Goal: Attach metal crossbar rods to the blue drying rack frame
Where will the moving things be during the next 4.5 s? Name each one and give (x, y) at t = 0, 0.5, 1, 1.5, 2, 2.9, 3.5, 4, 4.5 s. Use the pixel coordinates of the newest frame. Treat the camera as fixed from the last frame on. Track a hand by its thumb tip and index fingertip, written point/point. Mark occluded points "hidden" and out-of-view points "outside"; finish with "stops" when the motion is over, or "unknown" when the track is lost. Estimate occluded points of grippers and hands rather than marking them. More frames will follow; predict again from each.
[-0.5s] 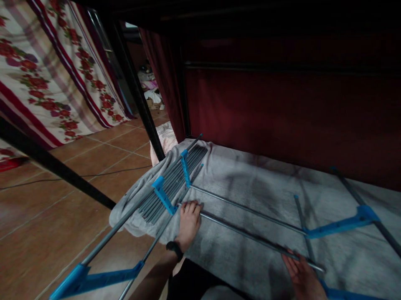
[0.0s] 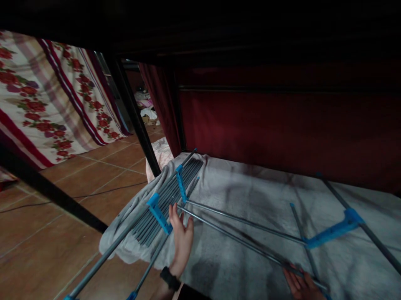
silver metal crossbar rod: (247, 244) (240, 235) (197, 196) (242, 190) (228, 226) (225, 239) (227, 241) stops
left hand: (189, 216)/(176, 204) (199, 209)/(186, 197) (221, 209)/(201, 190) (228, 218)/(227, 207) (223, 229)/(234, 223) (220, 243)/(234, 241) (209, 237)/(219, 234) (208, 236)/(214, 232) (206, 236)/(213, 232)

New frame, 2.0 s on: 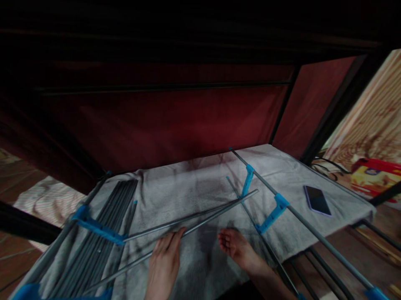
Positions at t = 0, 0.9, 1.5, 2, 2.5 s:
silver metal crossbar rod: (179, 237) (184, 250) (187, 249) stops
left hand: (173, 245)/(184, 229) (181, 258)/(195, 243) (167, 261)/(178, 249) (165, 262)/(173, 251) (163, 263)/(172, 252)
right hand: (223, 232)/(222, 234) (235, 227)/(234, 226) (236, 227)/(235, 228) stops

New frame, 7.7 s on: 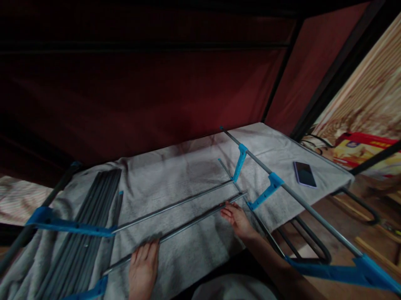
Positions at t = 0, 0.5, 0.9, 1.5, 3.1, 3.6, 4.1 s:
silver metal crossbar rod: (180, 229) (182, 227) (181, 227) (182, 227) (197, 224) (202, 223) (202, 222)
left hand: (153, 252)/(159, 242) (156, 249)/(161, 235) (155, 250)/(160, 239) (153, 250)/(159, 239) (156, 251)/(162, 238) (157, 252)/(162, 237) (159, 251)/(165, 235)

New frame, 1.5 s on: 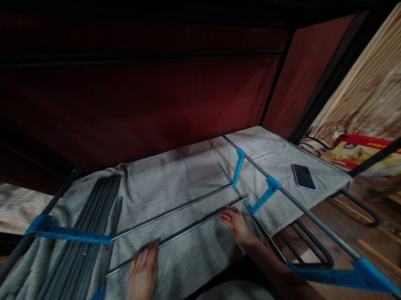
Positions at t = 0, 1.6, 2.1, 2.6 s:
silver metal crossbar rod: (182, 232) (197, 229) (202, 229) (202, 227)

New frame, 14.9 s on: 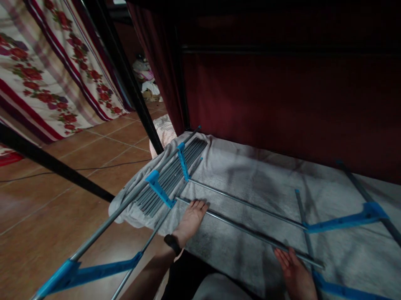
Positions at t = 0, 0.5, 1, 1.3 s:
silver metal crossbar rod: (244, 230) (245, 230) (232, 223) (228, 219)

